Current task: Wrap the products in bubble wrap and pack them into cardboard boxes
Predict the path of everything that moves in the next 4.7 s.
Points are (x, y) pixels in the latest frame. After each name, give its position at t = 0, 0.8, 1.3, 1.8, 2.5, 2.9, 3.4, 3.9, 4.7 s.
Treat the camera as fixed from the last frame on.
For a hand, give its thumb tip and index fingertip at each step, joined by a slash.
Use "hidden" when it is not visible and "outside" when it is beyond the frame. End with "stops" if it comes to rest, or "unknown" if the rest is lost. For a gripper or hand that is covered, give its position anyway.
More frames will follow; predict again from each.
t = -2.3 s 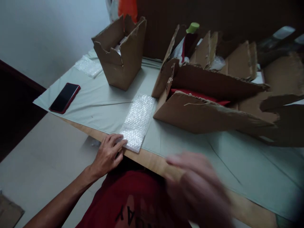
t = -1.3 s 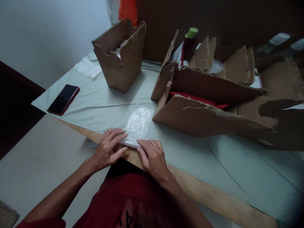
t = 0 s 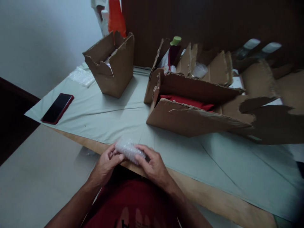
bubble wrap strip: (129, 151) hidden hidden (174, 127) stops
cardboard box with red snack bags: (194, 109) (197, 111) (195, 113) (198, 108) (183, 132) (214, 140) (184, 127) (134, 124) (122, 98)
left hand: (124, 153)/(123, 143) (160, 115)/(170, 113) (157, 120)/(166, 119) (149, 123)/(137, 98) (156, 149)/(144, 130) (174, 151)/(160, 128) (161, 145)/(151, 129) (129, 159)/(116, 143) (135, 144)/(115, 125)

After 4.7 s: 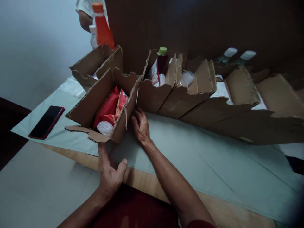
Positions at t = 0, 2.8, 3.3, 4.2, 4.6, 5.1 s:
cardboard box with red snack bags: (110, 109) (126, 81) stops
cardboard box with white and purple packs: (97, 67) (170, 119) (174, 121) (169, 121) stops
bubble wrap sheet: hidden (99, 89) (100, 89) (173, 206) (162, 190) (157, 168)
left hand: (126, 156)/(105, 137) (120, 120)/(132, 113) (103, 92)/(102, 92) (142, 187)/(167, 195) (142, 188)/(165, 199) (130, 152)/(137, 143)
right hand: (132, 116)/(131, 109) (192, 130)/(181, 127) (198, 140)/(191, 140) (217, 202)/(243, 161) (170, 210)/(169, 169) (178, 169)/(176, 165)

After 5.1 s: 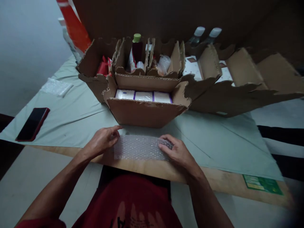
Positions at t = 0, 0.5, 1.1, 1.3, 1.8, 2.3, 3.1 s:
bubble wrap sheet: (142, 147) (141, 141) (141, 141) (141, 141) (143, 145) (143, 146) (145, 144)
left hand: (117, 138)/(123, 130) (102, 154)/(118, 115) (122, 130)/(111, 104) (124, 131)/(115, 102) (118, 139)/(116, 132) (118, 138)/(118, 130) (127, 144)/(132, 141)
right hand: (160, 145)/(160, 142) (229, 174)/(191, 116) (158, 132)/(177, 95) (160, 140)/(169, 107) (167, 140)/(167, 133) (164, 140)/(164, 137) (162, 150)/(158, 146)

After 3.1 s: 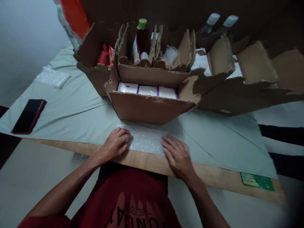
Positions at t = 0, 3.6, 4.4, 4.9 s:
cardboard box with white and purple packs: (150, 96) (150, 96) (156, 114) (164, 109)
bubble wrap sheet: (146, 140) (154, 89) (155, 108) (155, 108)
left hand: (128, 140)/(132, 137) (142, 83)/(129, 92) (125, 131)/(114, 113) (131, 125)/(112, 100)

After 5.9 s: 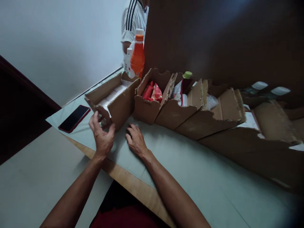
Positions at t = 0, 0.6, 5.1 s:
cardboard box with white and purple packs: (114, 101) (130, 87) (130, 87)
left hand: (114, 123)/(98, 110) (133, 126)/(129, 117) (197, 199)/(208, 209)
right hand: (127, 134)/(123, 129) (128, 134)/(122, 131) (252, 205)/(238, 187)

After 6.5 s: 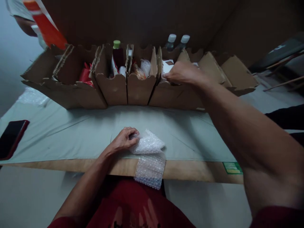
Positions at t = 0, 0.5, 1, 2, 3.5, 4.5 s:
bubble wrap sheet: hidden (57, 67) (57, 67) (57, 67) (57, 67) (55, 56)
long bubble wrap sheet: (148, 152) (144, 145) (143, 142) (132, 141) (132, 146) (117, 140)
small bubble wrap piece: (166, 76) (138, 121) stops
left hand: (136, 138)/(137, 137) (123, 135)/(128, 136) (128, 137)/(129, 133) (121, 140)/(118, 120) (115, 142)/(112, 133) (116, 147)/(114, 135)
right hand: (167, 73)/(174, 78) (143, 96)/(136, 97) (145, 56)/(148, 56) (116, 68)/(118, 66) (78, 63)/(78, 62) (51, 75)/(48, 76)

